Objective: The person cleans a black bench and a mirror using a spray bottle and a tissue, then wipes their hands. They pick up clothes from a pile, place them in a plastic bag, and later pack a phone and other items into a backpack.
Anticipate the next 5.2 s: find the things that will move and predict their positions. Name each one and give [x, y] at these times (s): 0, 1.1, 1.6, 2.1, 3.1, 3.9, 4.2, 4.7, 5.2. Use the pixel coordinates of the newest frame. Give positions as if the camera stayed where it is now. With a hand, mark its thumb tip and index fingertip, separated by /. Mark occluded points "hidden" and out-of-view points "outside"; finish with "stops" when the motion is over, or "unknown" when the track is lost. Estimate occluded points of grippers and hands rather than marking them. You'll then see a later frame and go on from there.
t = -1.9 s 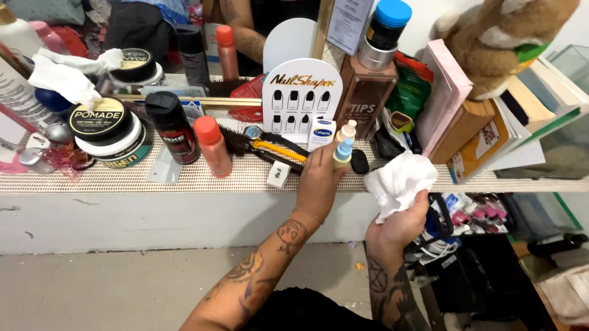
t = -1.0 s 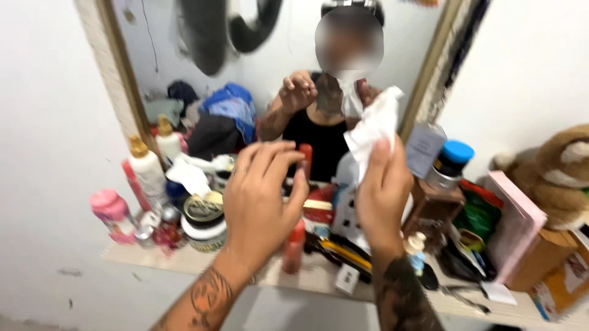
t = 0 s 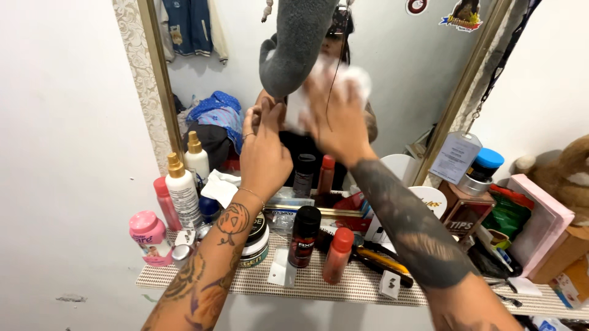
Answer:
white tissue: [331, 92] hidden [290, 83] [275, 115] hidden [412, 137] [310, 155] [339, 183] [338, 142]
left hand: [279, 145]/[278, 103] [275, 166]/[279, 147] [276, 169]/[277, 150] [267, 174]/[268, 155] [256, 177]/[255, 157] [282, 188]/[278, 168] [287, 187]/[284, 166] [284, 187]/[288, 163] [285, 188]/[286, 156]

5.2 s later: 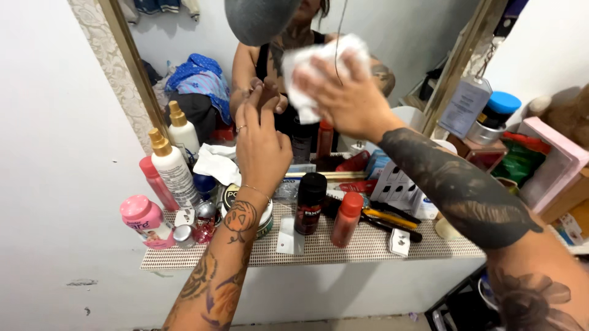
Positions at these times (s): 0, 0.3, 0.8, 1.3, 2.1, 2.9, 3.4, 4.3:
white tissue: [324, 78] [314, 135] [369, 28] [369, 84] outside [513, 323] outside hidden
left hand: [276, 132]/[273, 97] [274, 124]/[285, 87] [289, 124]/[304, 84] [297, 110]/[311, 71] outside outside/[507, 298] outside unknown
right hand: [316, 107]/[300, 74] [323, 160]/[294, 151] [375, 40]/[379, 9] [363, 110]/[369, 85] outside [546, 310]/[504, 272] outside/[308, 328] unknown

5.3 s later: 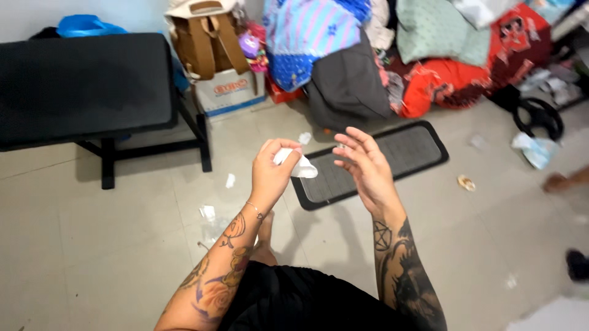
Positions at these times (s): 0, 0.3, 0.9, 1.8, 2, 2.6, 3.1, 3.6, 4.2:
white tissue: [296, 164] [271, 109] [266, 45] hidden hidden hidden [143, 117] [183, 67] [242, 80]
blue dotted bedding with pink stripes: [313, 39] [313, 39] [313, 39] [244, 22] [207, 15] [62, 51] [103, 82] [126, 47] [126, 47]
left hand: [297, 152]/[296, 150] [274, 93]/[272, 91] [270, 37]/[267, 36] [251, 39]/[240, 31] [230, 47]/[215, 39] [144, 86]/[116, 85] [141, 99]/[111, 95] [186, 66]/[178, 54] [248, 81]/[245, 72]
right hand: [349, 150]/[347, 132] [313, 85]/[312, 73] [305, 52]/[309, 41] [225, 21]/[223, 21] outside outside [193, 82]/[193, 83] [214, 70]/[211, 73] [255, 79]/[252, 80]

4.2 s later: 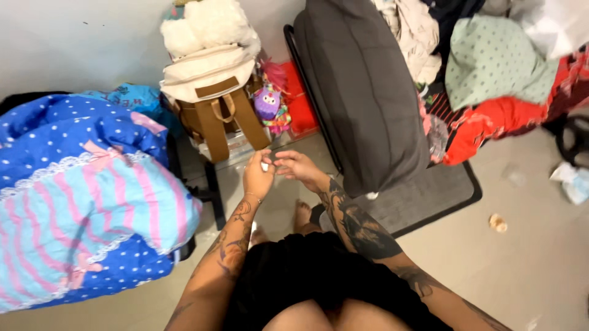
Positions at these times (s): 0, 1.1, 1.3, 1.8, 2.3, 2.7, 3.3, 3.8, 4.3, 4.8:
white tissue: [265, 165] [274, 159] [278, 160] [281, 166] [276, 171] [266, 171] [306, 154] [380, 149] [438, 145] [450, 115]
left hand: [273, 166]/[270, 153] [271, 149]/[269, 141] [275, 150]/[273, 143] [278, 156]/[278, 148] [273, 161]/[271, 153] [260, 161]/[258, 153] [305, 142]/[308, 134] [382, 138]/[387, 128] [437, 134]/[438, 126] [446, 106]/[446, 100]
right hand: [283, 161]/[279, 157] [311, 135]/[306, 130] [304, 139]/[298, 134] [312, 152]/[306, 147] [298, 147]/[291, 141] [301, 145]/[295, 139] [333, 145]/[327, 137] [417, 139]/[416, 131] [468, 133]/[463, 129] [449, 113]/[446, 113]

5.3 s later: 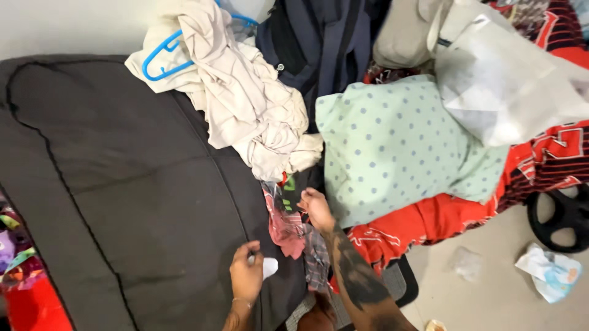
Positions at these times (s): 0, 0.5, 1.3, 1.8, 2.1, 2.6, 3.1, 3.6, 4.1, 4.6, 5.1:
dark garment with green print: [299, 188] [287, 223] [259, 250] [450, 223] outside [491, 131] [502, 144] [516, 140] [538, 102] [498, 102] [446, 136]
pale green polka-dot pillow: [400, 147] [400, 147] [330, 199] [341, 220] [308, 230] stops
white tote bag: [511, 78] [511, 78] [511, 78] [511, 78] [511, 78] [511, 78] [511, 78] [511, 78] [511, 78] [511, 78] [529, 77]
small clear plastic bag with scraps: hidden hidden hidden hidden hidden [486, 148] [484, 145] [483, 143] [555, 147] [574, 133] outside
left hand: [259, 253]/[256, 241] [272, 249]/[262, 224] [266, 239]/[250, 230] [424, 234]/[424, 239] outside [460, 147]/[441, 140] [481, 158]/[462, 151] [496, 151]/[477, 146] [515, 113]/[491, 106] [487, 107]/[461, 115] [430, 148]/[418, 151]
right hand: [296, 195]/[298, 197] [345, 205]/[355, 195] [313, 256]/[302, 255] [429, 178]/[434, 163] [449, 160]/[434, 144] [447, 162]/[432, 153] [449, 147]/[444, 139] [484, 164]/[480, 155] [570, 130]/[567, 133] outside outside

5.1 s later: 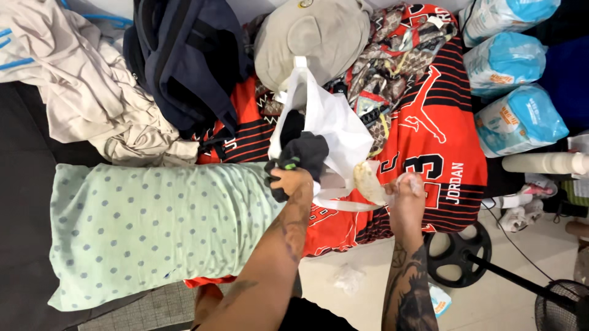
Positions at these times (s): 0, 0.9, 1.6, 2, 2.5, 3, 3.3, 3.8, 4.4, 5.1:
dark garment with green print: [299, 164] [320, 179] [310, 185] [225, 254] hidden hidden hidden hidden hidden hidden
white tote bag: [322, 133] [328, 148] [318, 161] [234, 236] outside outside outside outside outside outside
small clear plastic bag with scraps: [370, 184] [338, 215] [367, 200] [257, 200] outside outside outside hidden hidden hidden
left hand: [287, 172]/[273, 173] [298, 151]/[265, 146] [253, 179]/[254, 170] [169, 262]/[170, 242] outside outside outside outside outside outside
right hand: [405, 175]/[402, 184] [339, 197]/[369, 195] [380, 172]/[377, 174] [249, 217]/[255, 214] outside outside outside outside outside unknown

